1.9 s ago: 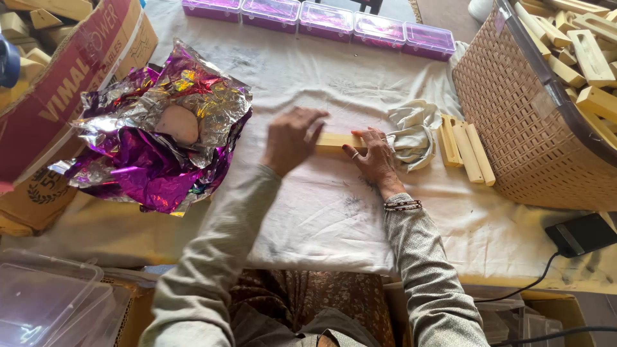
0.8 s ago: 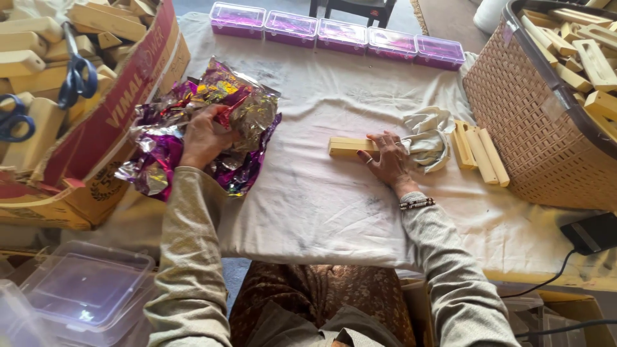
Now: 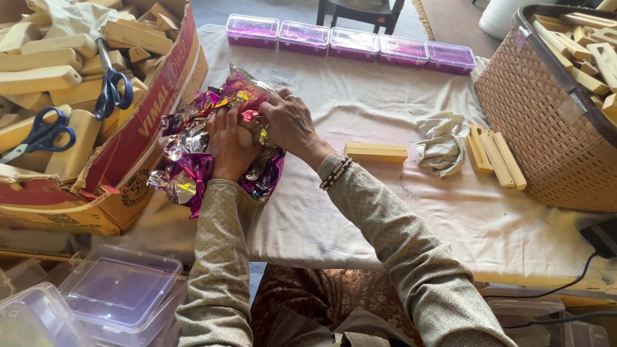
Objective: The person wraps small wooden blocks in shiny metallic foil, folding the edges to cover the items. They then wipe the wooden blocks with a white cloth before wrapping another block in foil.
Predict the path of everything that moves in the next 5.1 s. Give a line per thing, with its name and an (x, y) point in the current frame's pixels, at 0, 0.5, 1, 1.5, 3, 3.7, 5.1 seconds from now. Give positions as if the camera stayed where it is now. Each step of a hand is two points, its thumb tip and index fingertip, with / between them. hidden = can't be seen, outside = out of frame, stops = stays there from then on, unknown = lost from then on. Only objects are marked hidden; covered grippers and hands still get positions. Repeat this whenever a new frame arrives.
red and silver foil sheet: (253, 108) (263, 122) (276, 135) (341, 161) (366, 172) (366, 172) (352, 169)
smooth pinkish stone: (243, 137) (229, 130) (215, 126) (236, 126) (246, 109) (251, 120) (250, 125)
pile of purple and silver foil sheets: (220, 143) (223, 140) (222, 138) (219, 143) (230, 150) (228, 149) (220, 152)
left hand: (259, 145)/(238, 104) (242, 129)/(202, 98) (213, 118)/(178, 100) (245, 124)/(221, 98) (235, 137)/(230, 120) (229, 124)/(227, 108) (367, 181)/(359, 162)
right hand: (263, 117)/(261, 110) (287, 114)/(285, 115) (318, 120)/(316, 117) (394, 166)/(387, 163) (243, 130)/(253, 92) (255, 142)/(253, 120) (398, 143)/(396, 132)

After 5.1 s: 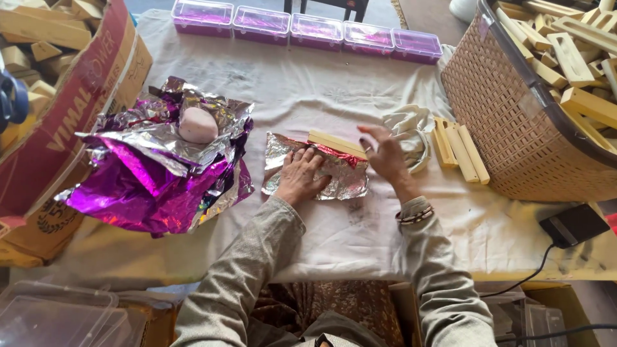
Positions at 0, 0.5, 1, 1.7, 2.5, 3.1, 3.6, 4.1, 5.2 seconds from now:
pair of wooden blocks: (338, 146) (354, 138) (378, 129) (345, 127) (336, 143) (336, 159) (332, 153) (339, 134) (331, 152)
red and silver foil sheet: (316, 168) (315, 169) (310, 147) (320, 148) (323, 141) (321, 132) (322, 134) (326, 140) (328, 128)
left hand: (331, 180)/(323, 160) (321, 179)/(316, 150) (320, 158)/(341, 145) (340, 180)/(349, 169) (300, 129)/(296, 116) (331, 158)/(331, 145) (328, 157)/(316, 138) (328, 174)/(310, 120) (318, 160)/(320, 153)
right hand: (360, 141)/(358, 129) (367, 154)/(368, 137) (380, 143)/(391, 131) (357, 145)/(368, 126) (355, 156)/(355, 137) (349, 164)/(338, 146) (341, 165)/(337, 145) (351, 145)/(358, 131) (347, 171)/(339, 146)

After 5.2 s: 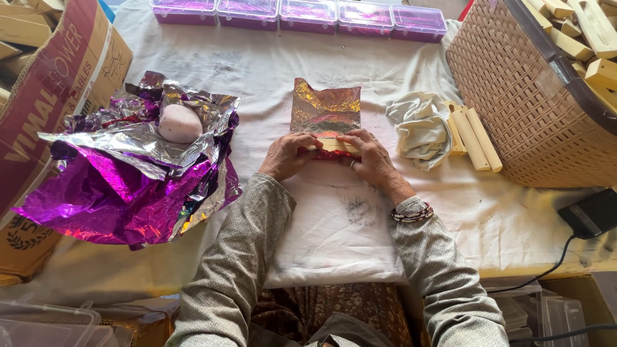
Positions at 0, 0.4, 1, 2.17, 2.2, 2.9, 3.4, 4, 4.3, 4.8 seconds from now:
red and silver foil sheet: (326, 118) (327, 123) (328, 126) (334, 137) (334, 137) (334, 140) (332, 133) (332, 139) (332, 137) (332, 142)
left hand: (317, 153)/(319, 145) (314, 141)/(313, 139) (331, 145)/(328, 141) (321, 146)/(326, 137) (321, 146)/(326, 137) (319, 159)/(316, 141) (316, 146)/(317, 139) (320, 144)/(318, 139) (316, 154)/(319, 140) (313, 141)/(313, 140)
right hand: (349, 164)/(339, 137) (347, 146)/(346, 140) (348, 142)/(348, 142) (347, 146)/(341, 134) (347, 145)/(341, 134) (351, 146)/(355, 134) (350, 147)/(348, 137) (355, 140)/(353, 135) (351, 152)/(349, 136) (351, 142)/(348, 139)

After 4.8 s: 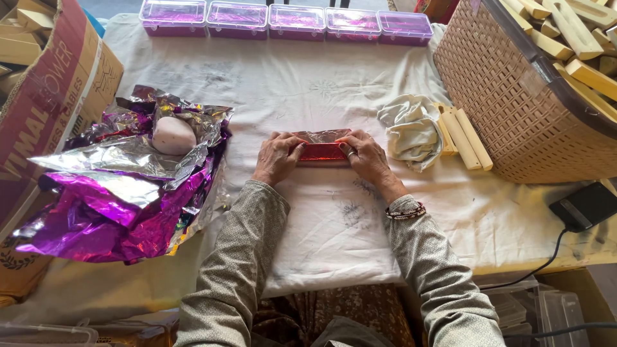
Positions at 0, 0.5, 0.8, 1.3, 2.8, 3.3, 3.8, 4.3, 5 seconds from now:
red and silver foil sheet: (322, 147) (321, 146) (321, 148) (322, 151) (320, 150) (316, 151) (320, 147) (320, 149) (327, 129)
left hand: (303, 146)/(303, 145) (308, 157)/(306, 144) (304, 152)/(305, 141) (304, 145)/(306, 140) (300, 161)/(302, 141) (294, 152)/(295, 141) (297, 145)/(298, 141) (299, 148)/(300, 138) (297, 142)/(292, 127)
right hand: (340, 145)/(338, 142) (340, 152)/(338, 140) (341, 151)/(336, 139) (342, 142)/(339, 138) (341, 161)/(338, 137) (343, 150)/(340, 143) (341, 155)/(339, 140) (344, 146)/(339, 138) (347, 148)/(347, 128)

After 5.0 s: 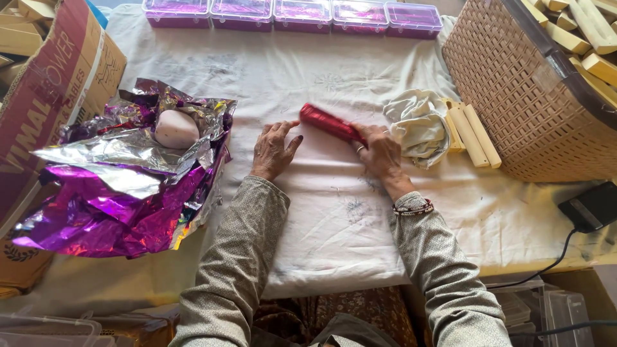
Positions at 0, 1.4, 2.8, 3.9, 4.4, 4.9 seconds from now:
red and silver foil sheet: (332, 124) (357, 111) (361, 121) stops
smooth pinkish stone: (176, 129) (176, 129) hidden (165, 150) (164, 157) (164, 157)
pile of purple and silver foil sheets: (137, 169) (142, 161) (163, 157) (137, 167) (138, 173) (138, 173)
left hand: (301, 137)/(296, 122) (195, 179)/(166, 162) (201, 182)/(116, 128) (193, 165)/(168, 134) unknown
right hand: (352, 143)/(352, 123) (362, 125)/(381, 114) (178, 159)/(158, 140) (297, 159)/(297, 156) stops

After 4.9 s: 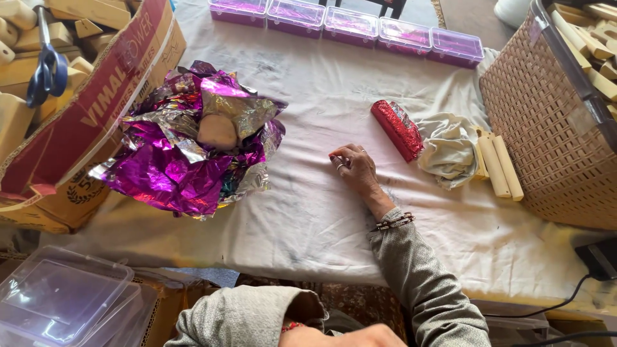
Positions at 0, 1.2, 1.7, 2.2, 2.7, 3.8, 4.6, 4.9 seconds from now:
red and silver foil sheet: (397, 130) (397, 130) (396, 124) (378, 130) (358, 151) stops
right hand: (332, 158)/(332, 158) (349, 150)/(351, 148) (395, 144)/(401, 130) (393, 146)/(389, 137) (379, 150)/(372, 144) (376, 145)/(374, 143) (379, 155)/(379, 145) (379, 149)/(378, 148)

